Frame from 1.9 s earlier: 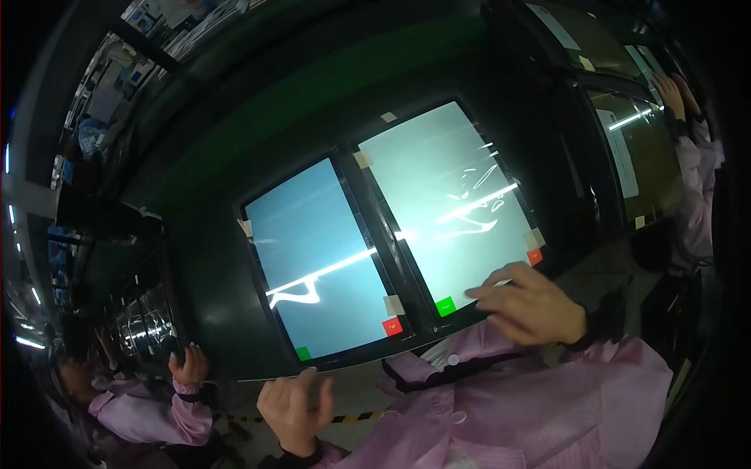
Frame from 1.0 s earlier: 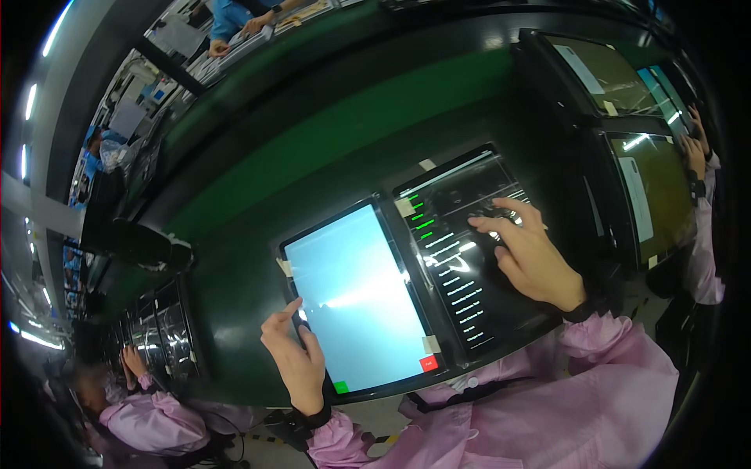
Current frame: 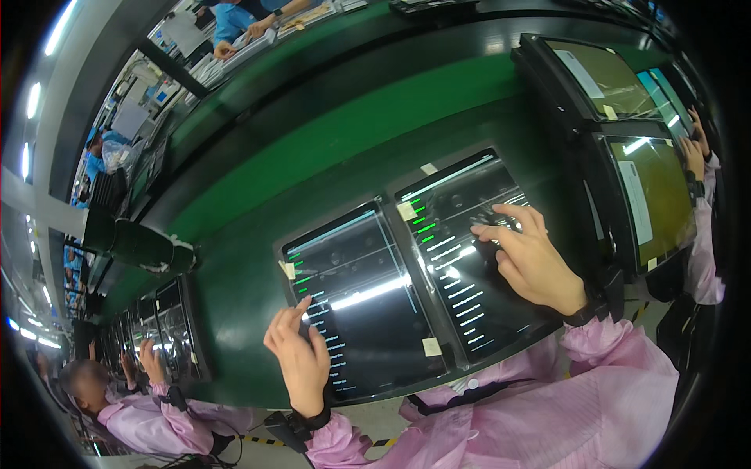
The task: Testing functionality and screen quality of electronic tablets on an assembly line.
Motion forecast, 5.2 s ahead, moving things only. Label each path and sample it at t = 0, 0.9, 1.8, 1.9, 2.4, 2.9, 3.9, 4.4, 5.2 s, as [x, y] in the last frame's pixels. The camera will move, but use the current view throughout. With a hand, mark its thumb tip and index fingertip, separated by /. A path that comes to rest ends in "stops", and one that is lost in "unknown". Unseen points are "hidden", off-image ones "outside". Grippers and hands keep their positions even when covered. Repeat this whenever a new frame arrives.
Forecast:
left hand: [310, 334]/[299, 311] [294, 289]/[284, 263] [301, 297]/[286, 266] [311, 306]/[296, 274] [381, 373]/[366, 345] [426, 401]/[415, 370] [328, 321]/[309, 287] [344, 255]/[350, 223] [336, 361]/[335, 332]
right hand: [507, 255]/[484, 231] [441, 227]/[422, 208] [468, 252]/[454, 229] [472, 253]/[454, 231] [526, 288]/[509, 262] [554, 305]/[536, 276] [545, 249]/[530, 212] [502, 186]/[496, 164] [508, 321]/[493, 286]

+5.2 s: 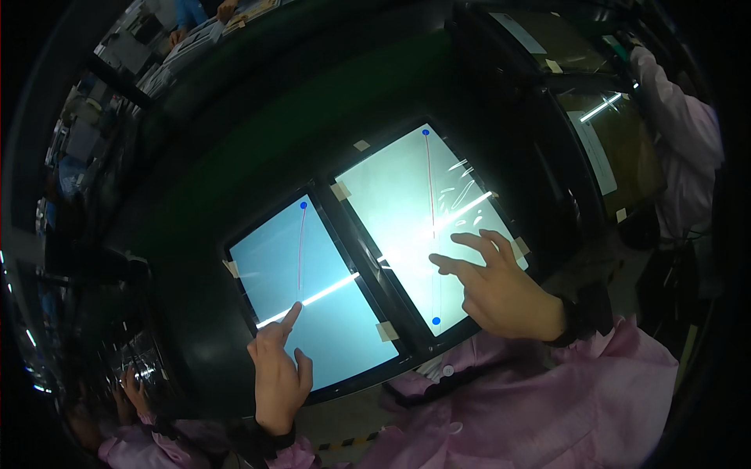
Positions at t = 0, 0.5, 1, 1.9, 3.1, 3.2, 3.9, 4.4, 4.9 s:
left hand: [293, 359]/[286, 328] [302, 395]/[291, 370] [313, 421]/[301, 383] [272, 342]/[254, 317] [240, 288]/[225, 261] [239, 291]/[223, 264] [316, 420]/[286, 396] [371, 405]/[352, 367] [305, 268]/[290, 227]
right hand: [468, 295]/[444, 259] [468, 352]/[444, 322] [469, 354]/[446, 322] [464, 229]/[436, 199] [439, 149]/[432, 128] [438, 150]/[432, 129] [529, 289]/[520, 250] [485, 344]/[470, 307] [383, 231]/[361, 200]

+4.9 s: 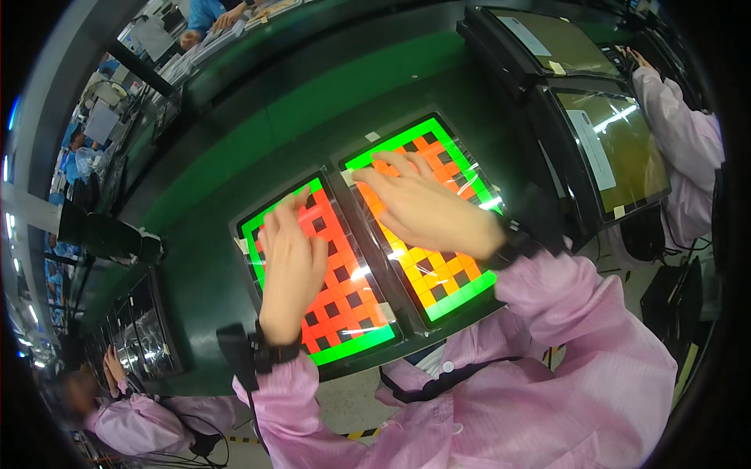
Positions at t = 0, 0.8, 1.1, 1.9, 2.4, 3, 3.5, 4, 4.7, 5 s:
left hand: [312, 243]/[300, 203] [315, 261]/[308, 223] [274, 286]/[260, 252] [292, 331]/[277, 301] [316, 356]/[306, 325] [259, 280]/[249, 248] [294, 356]/[288, 317] [317, 376]/[316, 331] [331, 372]/[337, 333] [324, 376]/[326, 348]
right hand: [388, 213]/[368, 182] [396, 214]/[384, 179] [447, 192]/[441, 175] [474, 231]/[464, 195] [477, 281]/[459, 252] [498, 215]/[471, 190] [424, 206]/[407, 181] [454, 196]/[438, 164] [457, 184]/[440, 149] [502, 265]/[486, 227]

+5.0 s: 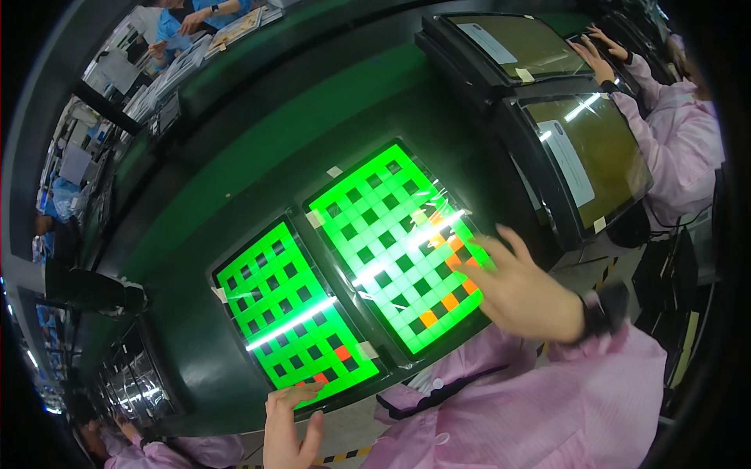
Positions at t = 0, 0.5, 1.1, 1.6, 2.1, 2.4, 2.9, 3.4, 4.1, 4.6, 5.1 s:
black tray holding two tablets: [341, 288] [341, 288] [339, 286] [256, 323] [199, 358] stops
black tray holding two tablets: [550, 88] [550, 88] [550, 88] [550, 88] [550, 88] [550, 88] [531, 89] [528, 115] [350, 303] [328, 306] [328, 306]
left hand: [318, 417]/[314, 392] [407, 370]/[412, 337] [340, 399]/[325, 377] [297, 421]/[269, 412] [282, 406]/[251, 398] [383, 362]/[366, 343] [526, 317]/[536, 289] [508, 302]/[493, 255] [262, 416]/[274, 382] [222, 396]/[226, 374] [250, 310]/[243, 275]
right hand: [479, 291]/[458, 257] [496, 304]/[475, 269] [498, 242]/[489, 202] [417, 281]/[399, 236] [350, 327]/[329, 284] [533, 288]/[533, 255] [636, 194]/[628, 182] [600, 281]/[574, 254] [515, 328]/[481, 283] [507, 374]/[476, 379] [421, 198]/[400, 180]

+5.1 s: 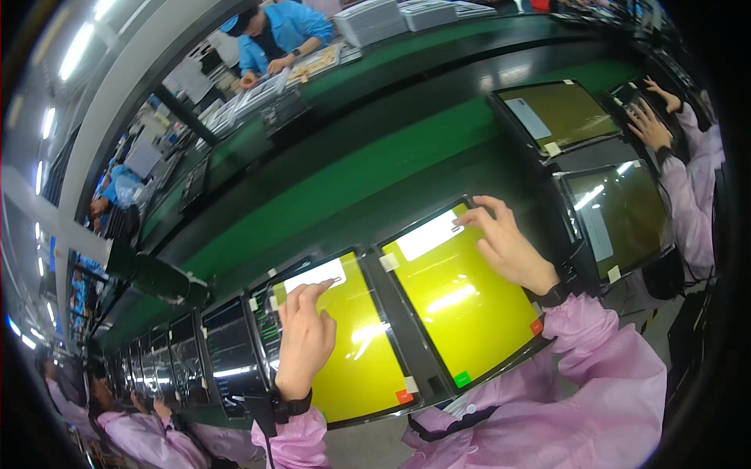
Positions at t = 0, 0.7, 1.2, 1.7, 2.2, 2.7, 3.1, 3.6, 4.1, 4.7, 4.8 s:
black tray holding two tablets: [405, 317] [405, 317] [405, 317] [405, 317] [405, 317] [405, 317] [405, 317] [405, 317] [398, 331] [405, 316] [402, 319]
left hand: [322, 317]/[324, 286] [311, 437]/[308, 423] [280, 386]/[267, 361] [294, 381]/[264, 348] [281, 379]/[255, 353] [290, 348]/[279, 321] [272, 374]/[253, 350] [359, 429]/[349, 418] [351, 416]/[330, 406] [311, 417]/[325, 412] [306, 422]/[320, 415]
right hand: [483, 241]/[467, 224] [502, 390]/[475, 376] [492, 292]/[471, 265] [479, 275]/[456, 250] [476, 272]/[452, 249] [476, 271]/[454, 247] [508, 279]/[491, 253] [513, 370]/[509, 352] [527, 365]/[527, 354] [555, 277]/[552, 262] [546, 274]/[543, 260]

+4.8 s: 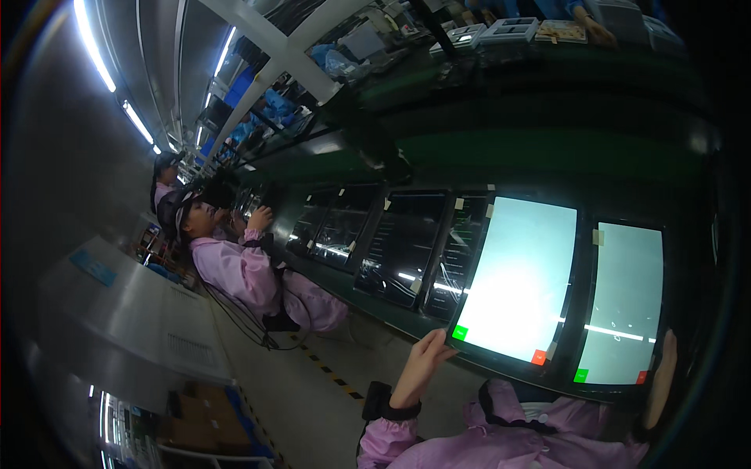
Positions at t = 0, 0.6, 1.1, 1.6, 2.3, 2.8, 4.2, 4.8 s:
black tray holding two tablets: [582, 292] [585, 299] [581, 302] [589, 296] [549, 291] [593, 286] stops
left hand: [441, 331]/[454, 332] [436, 347]/[453, 332] [436, 331]/[467, 326] [452, 321]/[497, 313] [418, 346]/[437, 328] [475, 309]/[471, 287] [517, 337]/[526, 325] [508, 346]/[520, 337]
right hand: [667, 345]/[669, 334] [687, 336]/[667, 336] [679, 336]/[661, 336] [686, 320]/[667, 319] [669, 293]/[646, 299] [672, 327]/[670, 315] [680, 329]/[682, 328] [639, 364]/[646, 354]

